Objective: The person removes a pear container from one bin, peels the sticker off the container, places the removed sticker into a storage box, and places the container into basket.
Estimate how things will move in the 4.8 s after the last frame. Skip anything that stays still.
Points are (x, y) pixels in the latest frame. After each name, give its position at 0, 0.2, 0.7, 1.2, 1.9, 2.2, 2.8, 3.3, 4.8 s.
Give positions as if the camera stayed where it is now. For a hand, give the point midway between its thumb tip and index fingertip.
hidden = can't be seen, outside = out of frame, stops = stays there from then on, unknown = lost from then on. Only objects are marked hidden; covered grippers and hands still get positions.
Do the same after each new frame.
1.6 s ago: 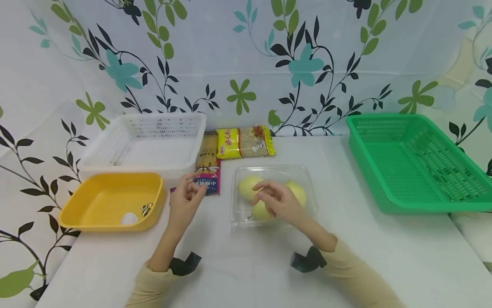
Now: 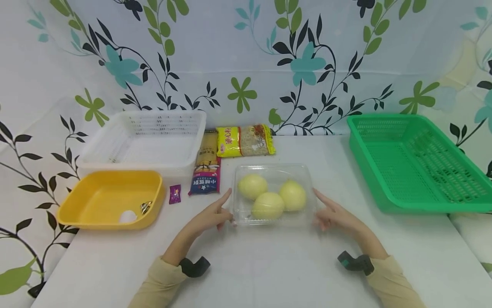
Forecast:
clear plastic container of pears: (273, 194) (273, 194) (272, 190) (263, 177) (223, 135) (208, 131) (178, 123) (151, 121) (154, 145)
left hand: (229, 202) (230, 201) (229, 196) (216, 182) (173, 140) (158, 137) (129, 129) (98, 129) unknown
right hand: (310, 201) (308, 204) (307, 202) (299, 189) (262, 142) (247, 134) (217, 128) (186, 128) (178, 152)

